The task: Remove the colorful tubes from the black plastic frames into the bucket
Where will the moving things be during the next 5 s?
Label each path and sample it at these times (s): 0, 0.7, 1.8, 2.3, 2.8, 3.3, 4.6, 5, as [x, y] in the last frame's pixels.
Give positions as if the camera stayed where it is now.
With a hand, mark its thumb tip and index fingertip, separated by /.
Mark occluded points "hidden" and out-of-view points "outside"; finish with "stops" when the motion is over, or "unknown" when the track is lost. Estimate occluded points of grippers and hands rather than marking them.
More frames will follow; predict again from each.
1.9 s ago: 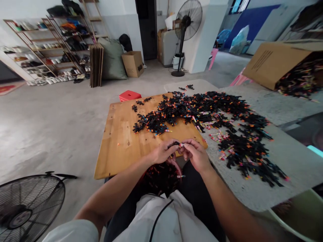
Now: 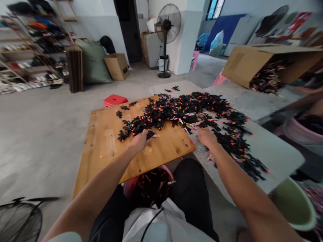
black plastic frame: [149, 135] [155, 145] [156, 153] [157, 154] [157, 162] hidden hidden hidden
colorful tube: hidden [167, 143] [165, 150] [165, 151] [166, 160] hidden hidden hidden
colorful tube: hidden hidden hidden hidden hidden [202, 140] [155, 148] [157, 150]
left hand: [149, 141]/[148, 135] [161, 146]/[162, 147] [164, 157]/[165, 159] [165, 159]/[166, 160] [165, 165]/[165, 169] [154, 153]/[155, 154] unknown

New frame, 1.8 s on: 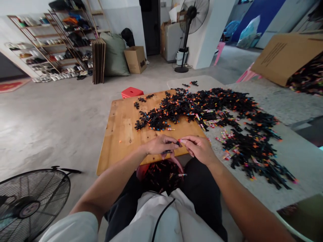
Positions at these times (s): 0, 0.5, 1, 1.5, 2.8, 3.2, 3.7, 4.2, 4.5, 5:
black plastic frame: [173, 143] [173, 144] [172, 151] hidden hidden hidden hidden hidden hidden hidden
colorful tube: [181, 141] [182, 143] [182, 151] hidden hidden hidden hidden hidden hidden hidden
colorful tube: hidden hidden hidden [218, 138] [172, 139] [173, 141] stops
left hand: [180, 147]/[180, 150] [181, 149]/[181, 152] [181, 155]/[179, 160] [168, 144]/[169, 145] unknown
right hand: [182, 141]/[180, 144] [183, 142]/[180, 144] [181, 151]/[179, 155] [215, 141]/[212, 141] [174, 142]/[172, 142] [177, 142]/[175, 141] stops

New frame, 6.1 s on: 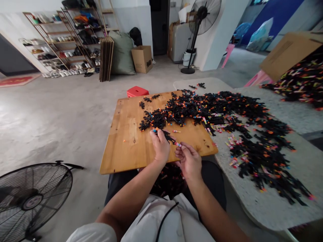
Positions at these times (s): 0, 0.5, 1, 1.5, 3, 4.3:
black plastic frame: hidden [158, 132] [161, 132] [157, 133] [155, 149] hidden
colorful tube: [177, 131] [177, 131] [174, 132] [164, 139] [163, 153] hidden
left hand: [161, 128]/[162, 131] [156, 134]/[158, 133] [162, 132]/[162, 132] [151, 125]/[155, 129] [143, 130]/[147, 131] [159, 140]/[159, 139]
right hand: [181, 146]/[181, 144] [173, 165]/[171, 164] [175, 133]/[176, 134] [165, 142]/[166, 141] [164, 154]/[165, 159] [166, 124]/[167, 123]

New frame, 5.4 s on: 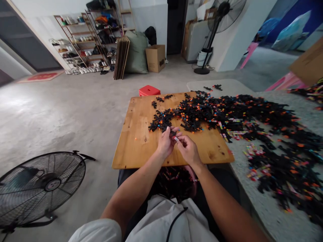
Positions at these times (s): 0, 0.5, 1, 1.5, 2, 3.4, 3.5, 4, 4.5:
black plastic frame: hidden hidden hidden hidden hidden [181, 136] [182, 136] [192, 139] [192, 139]
colorful tube: hidden hidden hidden hidden hidden [242, 145] [226, 148] [199, 149] [200, 148]
left hand: [169, 127]/[173, 128] [169, 127]/[174, 129] [168, 123]/[172, 125] [170, 125]/[174, 128] [172, 127]/[176, 130] [183, 142]/[183, 138] [187, 139]/[185, 138] [191, 131]/[187, 132] [190, 131]/[186, 134]
right hand: [176, 141]/[176, 140] [177, 141]/[176, 141] [178, 139]/[177, 140] [178, 140]/[177, 140] [180, 139]/[179, 139] [238, 147]/[237, 148] [227, 146]/[228, 148] [200, 149]/[199, 149] [201, 148]/[200, 149]

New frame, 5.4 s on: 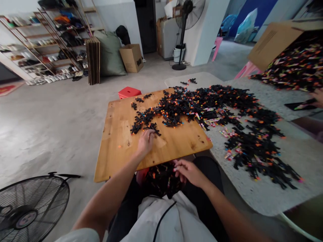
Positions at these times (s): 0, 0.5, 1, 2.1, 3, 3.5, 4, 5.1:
black plastic frame: [154, 132] [157, 131] [167, 136] [175, 143] hidden hidden hidden hidden
colorful tube: hidden [222, 132] hidden [182, 143] hidden hidden hidden hidden
black plastic frame: hidden hidden hidden hidden [150, 126] [171, 138] [173, 142] [174, 146]
colorful tube: hidden hidden hidden hidden [224, 131] [182, 139] [179, 141] [179, 146]
left hand: [152, 134]/[156, 133] [159, 134]/[161, 136] [173, 138]/[175, 138] [180, 147]/[178, 143] [152, 129]/[150, 126] [173, 139]/[175, 136] [175, 143]/[176, 140] [176, 148]/[174, 145]
right hand: [176, 168]/[175, 169] [223, 135]/[222, 134] unknown

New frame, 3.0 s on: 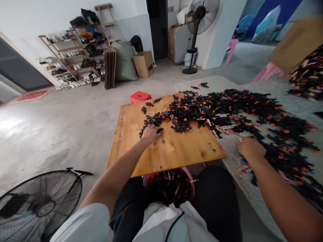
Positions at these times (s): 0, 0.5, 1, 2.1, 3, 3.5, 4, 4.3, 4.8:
black plastic frame: [159, 130] [180, 144] [182, 148] [183, 152] [179, 167] hidden hidden hidden hidden
colorful tube: [240, 141] [192, 146] [188, 148] [188, 153] [185, 167] hidden hidden hidden hidden
black plastic frame: hidden [159, 136] [159, 136] [159, 136] [159, 136] [161, 134] [170, 142] [178, 149] [182, 154]
colorful tube: hidden hidden hidden hidden hidden [240, 136] [231, 141] [193, 150] [190, 152]
left hand: [160, 134]/[159, 131] [182, 146]/[184, 142] [184, 150]/[185, 146] [185, 155]/[183, 152] [186, 171]/[182, 164] [164, 136]/[161, 134] unknown
right hand: [239, 142]/[237, 142] [191, 148]/[188, 148] [190, 149]/[187, 149] [190, 152]/[188, 154] [185, 169]/[183, 171] [242, 139]/[239, 138] [230, 143]/[228, 142] [194, 153]/[190, 149] [191, 153]/[187, 152]

